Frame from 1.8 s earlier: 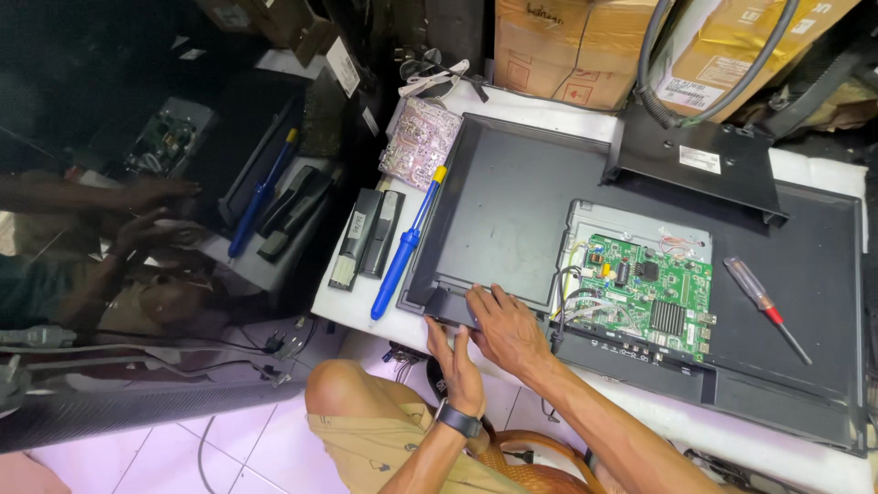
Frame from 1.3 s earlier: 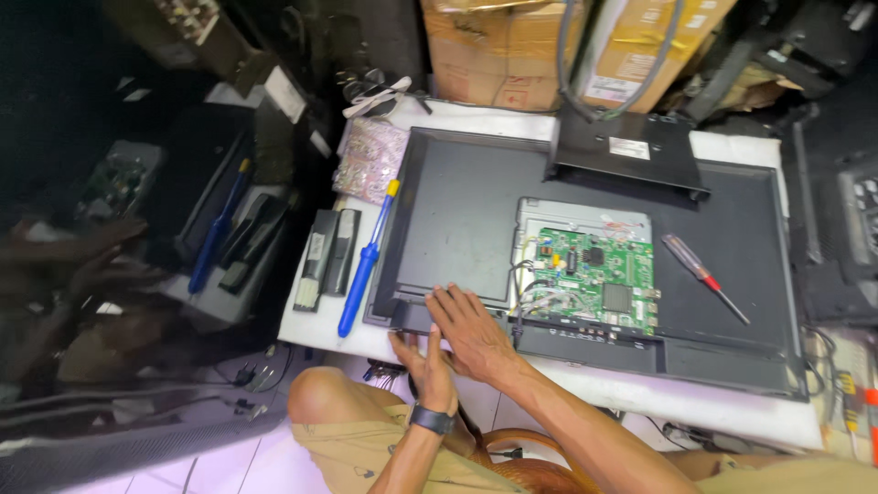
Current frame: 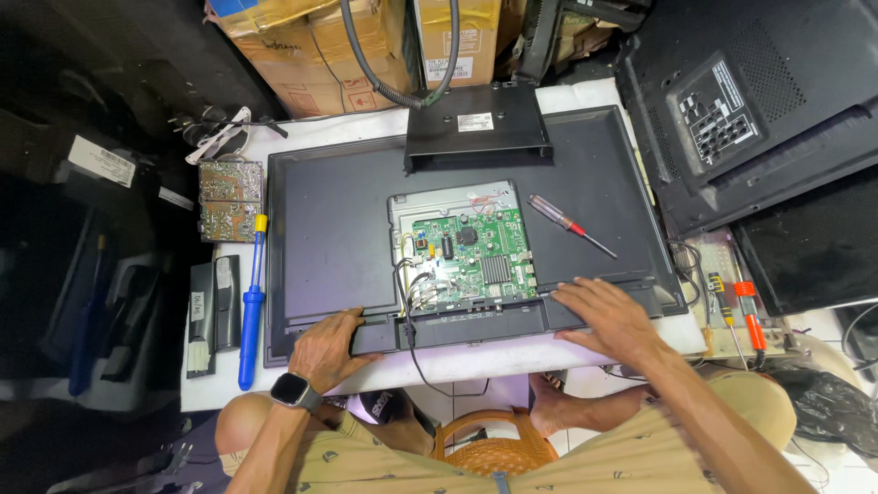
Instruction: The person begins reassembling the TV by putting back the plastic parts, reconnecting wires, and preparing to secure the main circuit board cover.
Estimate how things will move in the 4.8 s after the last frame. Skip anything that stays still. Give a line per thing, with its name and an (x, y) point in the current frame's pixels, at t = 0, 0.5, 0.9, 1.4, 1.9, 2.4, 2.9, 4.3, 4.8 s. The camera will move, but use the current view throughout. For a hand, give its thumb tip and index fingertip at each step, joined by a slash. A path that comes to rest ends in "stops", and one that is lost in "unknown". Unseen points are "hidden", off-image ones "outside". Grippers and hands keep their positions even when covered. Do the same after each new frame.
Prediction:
left hand: (378, 355)/(360, 324) (387, 359)/(363, 322) (380, 353)/(368, 313) (397, 354)/(388, 307) (388, 358)/(380, 320) (392, 358)/(382, 317) (393, 360)/(384, 315) (349, 365)/(346, 311) (353, 364)/(344, 314)
right hand: (558, 334)/(554, 295) (607, 326)/(605, 279) (600, 329)/(593, 280) (535, 336)/(539, 285) (539, 337)/(540, 288) (540, 334)/(538, 284) (537, 336)/(532, 287) (451, 373)/(441, 314) (381, 384)/(356, 326)

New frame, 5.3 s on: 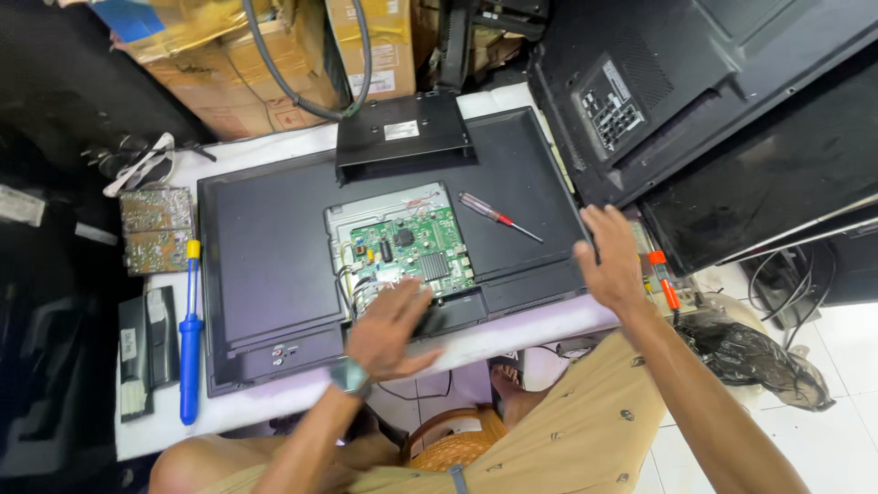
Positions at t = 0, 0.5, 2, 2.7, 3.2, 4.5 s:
left hand: (444, 349)/(434, 291) (517, 317)/(532, 264) (317, 292)/(291, 266) (295, 297)/(286, 276) (197, 318)/(210, 305) (218, 313)/(227, 307)
right hand: (580, 245)/(583, 212) (576, 324)/(577, 256) (481, 253)/(484, 225) (442, 269)/(449, 236) (423, 287)/(421, 254) (355, 345)/(353, 302)

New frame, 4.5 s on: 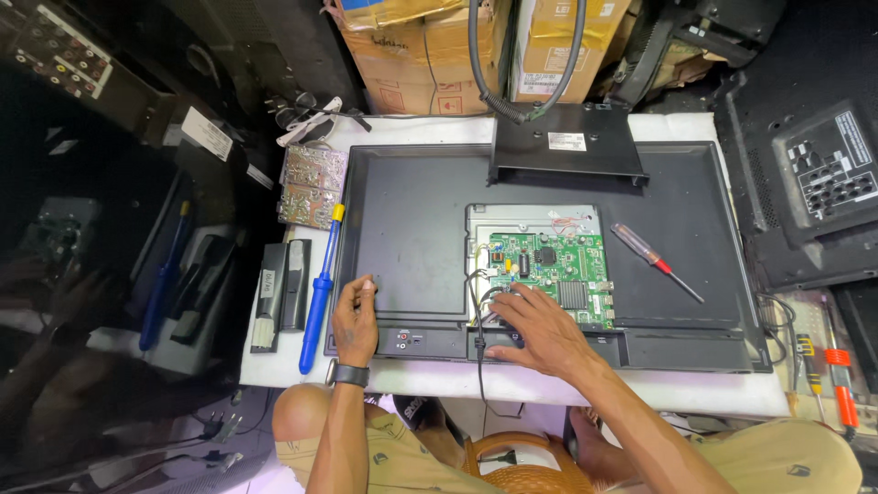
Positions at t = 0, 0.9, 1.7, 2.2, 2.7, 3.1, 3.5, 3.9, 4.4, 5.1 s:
left hand: (367, 284)/(371, 278) (471, 309)/(471, 304) (475, 313)/(479, 294) (481, 318)/(483, 306) (484, 316)/(483, 306) (477, 312)/(482, 302) (484, 323)/(484, 301) (481, 320)/(483, 301) stops
right hand: (488, 354)/(492, 309) (490, 364)/(491, 346) (485, 340)/(486, 336) (477, 342)/(481, 343) (479, 339)/(475, 342) (479, 340)/(478, 340) (481, 345)/(488, 343) (476, 342)/(481, 341) (477, 334)/(476, 347) (477, 338)/(475, 350)

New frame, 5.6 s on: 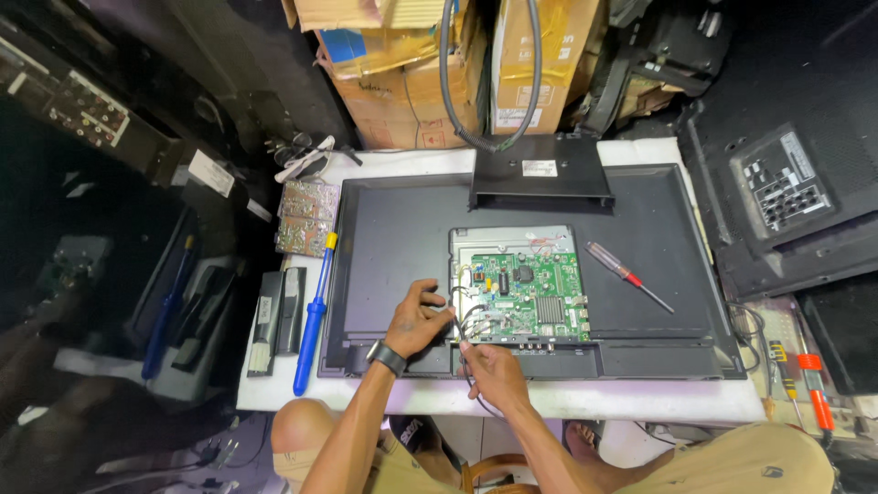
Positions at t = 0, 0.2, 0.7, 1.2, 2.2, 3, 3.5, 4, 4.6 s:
left hand: (454, 310)/(437, 284) (453, 311)/(452, 297) (464, 312)/(466, 295) (467, 317)/(461, 287) (468, 315)/(465, 286) (462, 310)/(467, 274) (467, 311)/(457, 258) (467, 302)/(444, 249) (462, 268)/(445, 234)

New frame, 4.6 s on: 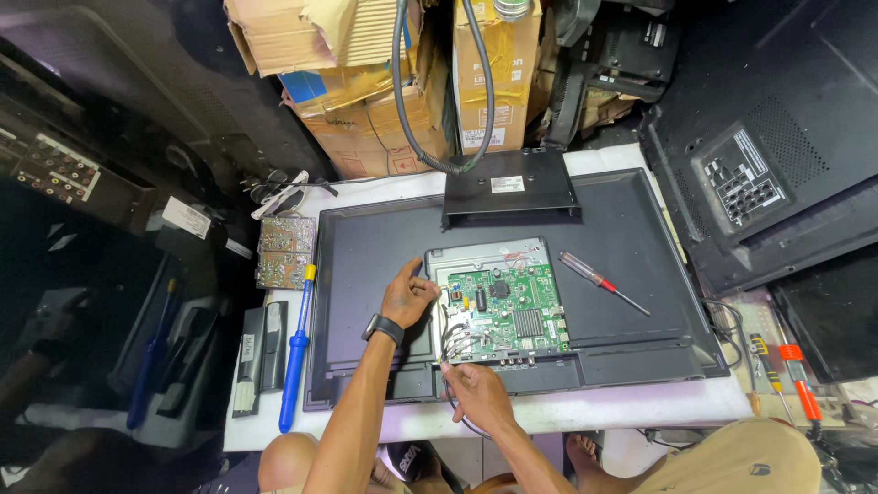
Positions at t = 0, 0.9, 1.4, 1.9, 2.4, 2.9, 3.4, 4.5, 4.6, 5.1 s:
black power cable: (444, 364) (445, 365) (445, 365) (447, 364) (446, 367) (447, 375) (448, 383) stops
left hand: (436, 290)/(418, 258) (440, 285)/(427, 262) (443, 285)/(428, 272) (436, 288)/(427, 271) (438, 285)/(428, 272) (433, 289)/(425, 276) (435, 423)/(415, 350) (463, 405)/(455, 344) stops
right hand: (443, 362)/(442, 387) (443, 364)/(440, 384) (443, 363)/(443, 389) (444, 365)/(441, 384) (443, 364)/(442, 389) (451, 388)/(451, 383) (581, 407)/(600, 348) (548, 404)/(541, 342) (542, 401)/(535, 339) (543, 396)/(536, 339)

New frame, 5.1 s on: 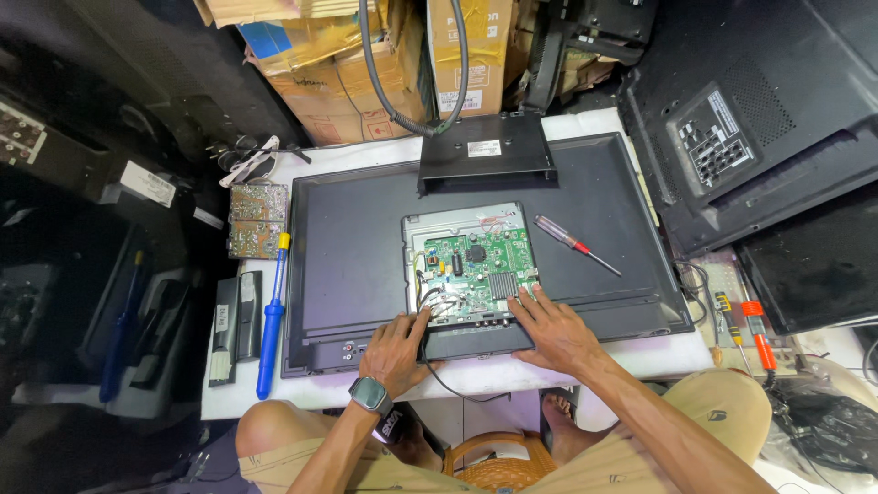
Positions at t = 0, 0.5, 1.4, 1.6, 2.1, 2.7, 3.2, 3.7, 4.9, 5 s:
left hand: (439, 362)/(427, 309) (444, 365)/(432, 303) (355, 359)/(290, 371) (319, 361)/(289, 396) (324, 351)/(296, 380) (353, 320)/(280, 331) (367, 303)/(337, 273) (429, 368)/(401, 328) (378, 369)/(396, 331) (380, 369)/(396, 332)
right hand: (514, 355)/(508, 300) (514, 360)/(505, 299) (646, 326)/(696, 327) (683, 323)/(692, 336) (646, 319)/(675, 321) (604, 301)/(656, 273) (535, 276)/(561, 237) (537, 279)/(556, 247) (490, 357)/(490, 307) (483, 368)/(478, 322)

